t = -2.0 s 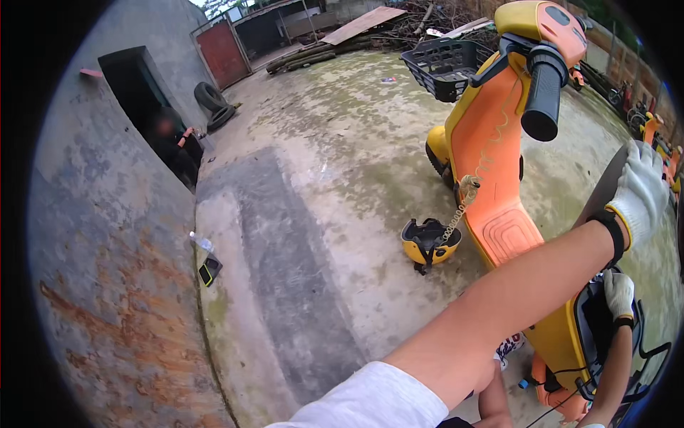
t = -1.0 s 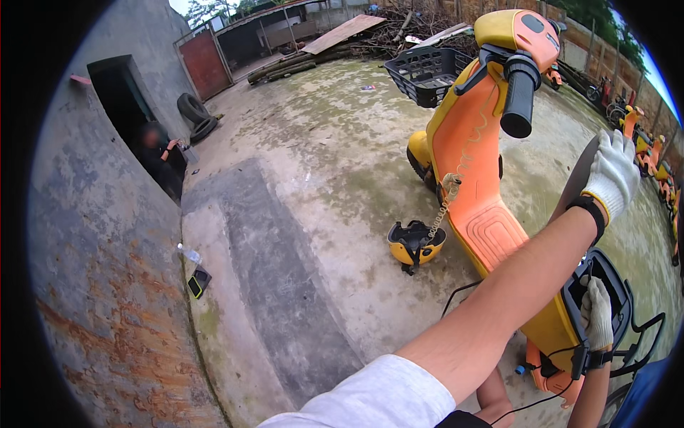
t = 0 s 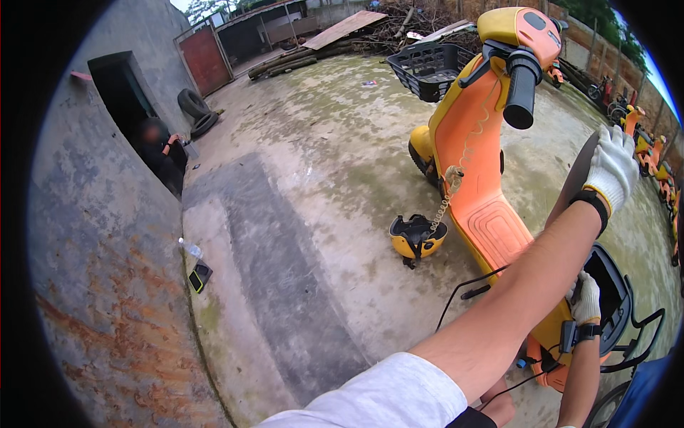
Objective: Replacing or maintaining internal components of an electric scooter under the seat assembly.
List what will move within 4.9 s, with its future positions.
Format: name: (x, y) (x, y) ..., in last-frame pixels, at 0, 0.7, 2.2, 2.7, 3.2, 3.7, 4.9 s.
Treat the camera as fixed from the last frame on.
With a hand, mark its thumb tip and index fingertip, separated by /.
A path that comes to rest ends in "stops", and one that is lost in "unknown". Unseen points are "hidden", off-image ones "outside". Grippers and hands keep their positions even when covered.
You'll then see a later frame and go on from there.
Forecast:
dark grey hinged scooter seat: (579, 173) (581, 173) (594, 201) (597, 201) (595, 203) (581, 171) (580, 175)
left hand: (628, 170)/(628, 153) (630, 171)/(628, 154) (616, 159)/(622, 158) (618, 162)/(625, 160) (621, 170)/(623, 163) (627, 170)/(627, 149) (632, 168)/(630, 142)
right hand: (581, 270)/(576, 271) (580, 272)/(575, 273) (576, 267)/(565, 271) (576, 263)/(565, 268) (583, 269)/(578, 283) (592, 254)/(599, 271) (580, 256)/(588, 261)

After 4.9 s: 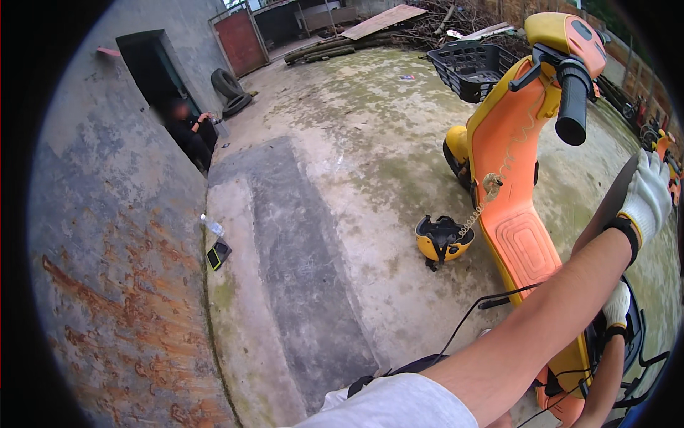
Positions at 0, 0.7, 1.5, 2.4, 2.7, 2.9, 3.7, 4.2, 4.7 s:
dark grey hinged scooter seat: (613, 198) (614, 196) (614, 199) (621, 213) stops
L-shaped metal socket wrench: hidden hidden hidden hidden (572, 330) (558, 327) (600, 297) (592, 279) (593, 280)
left hand: (664, 199)/(665, 172) (660, 199)/(662, 171) (660, 201)/(664, 175) (587, 310)/(603, 285) (562, 336)/(570, 322) (544, 335)/(539, 335) (594, 300)/(575, 307) (587, 282)/(581, 293) (585, 284)/(582, 295)
right hand: (602, 282)/(609, 288) (603, 279)/(609, 289) (606, 280)/(602, 279) (615, 291)/(612, 281) (595, 320)/(595, 312) (599, 343)/(614, 327) (603, 352)/(601, 360) stops

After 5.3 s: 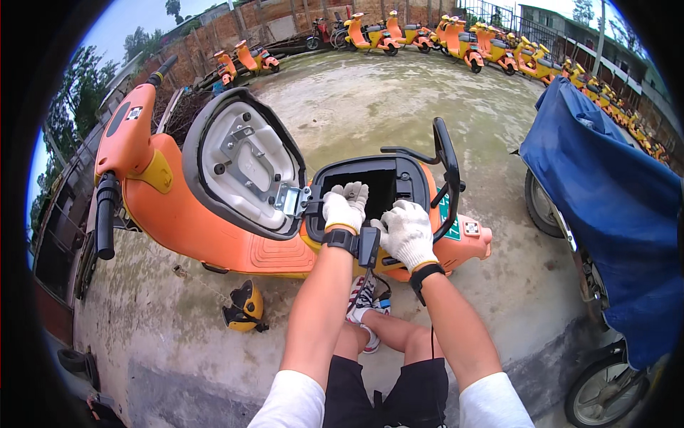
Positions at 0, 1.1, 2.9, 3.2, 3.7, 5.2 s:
dark grey hinged scooter seat: (246, 163) (246, 163) (261, 162) (253, 160) (272, 152) (261, 157)
L-shaped metal socket wrench: (317, 202) (304, 212) (207, 117) hidden hidden hidden
left hand: (334, 193)/(337, 188) (307, 219)/(318, 227) (203, 140)/(199, 134) (239, 121)/(231, 107) (270, 111)/(256, 86) (251, 111)/(243, 100)
right hand: (377, 222)/(388, 223) (380, 217)/(392, 221) (315, 202)/(329, 201) (311, 196)/(325, 191) (331, 194)/(331, 182) (323, 194)/(327, 189)

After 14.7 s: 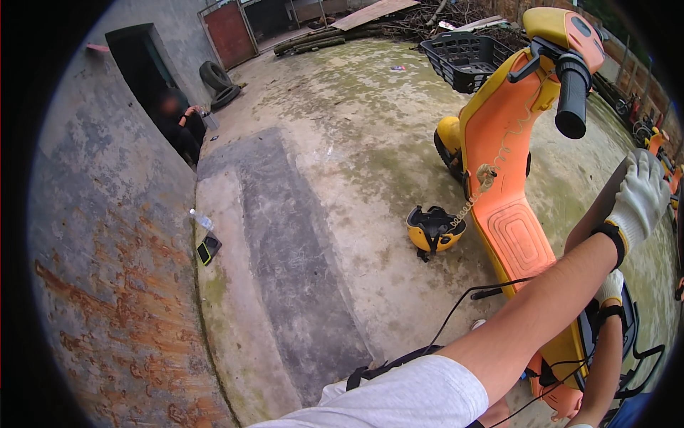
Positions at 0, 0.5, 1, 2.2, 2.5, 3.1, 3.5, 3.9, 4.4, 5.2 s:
dark grey hinged scooter seat: (602, 201) (603, 202) (602, 202) (604, 201) (603, 201) (603, 200) (604, 198) (608, 193) (609, 193) (634, 232)
left hand: (658, 197)/(658, 178) (658, 198)/(658, 178) (658, 196)/(658, 175) (657, 199)/(659, 179) (656, 200)/(658, 181) (657, 200)/(659, 180) (657, 198)/(659, 178) (655, 199)/(656, 179) (653, 200)/(655, 180) (648, 179)/(653, 172)
right hand: (593, 274)/(598, 271) (593, 271)/(599, 271) (594, 274)/(600, 272) (594, 272)/(600, 271) (593, 271)/(598, 273) (592, 271)/(597, 270) (589, 271)/(595, 268) (593, 269)/(600, 259) (602, 265)/(607, 259) (600, 329)/(599, 329)

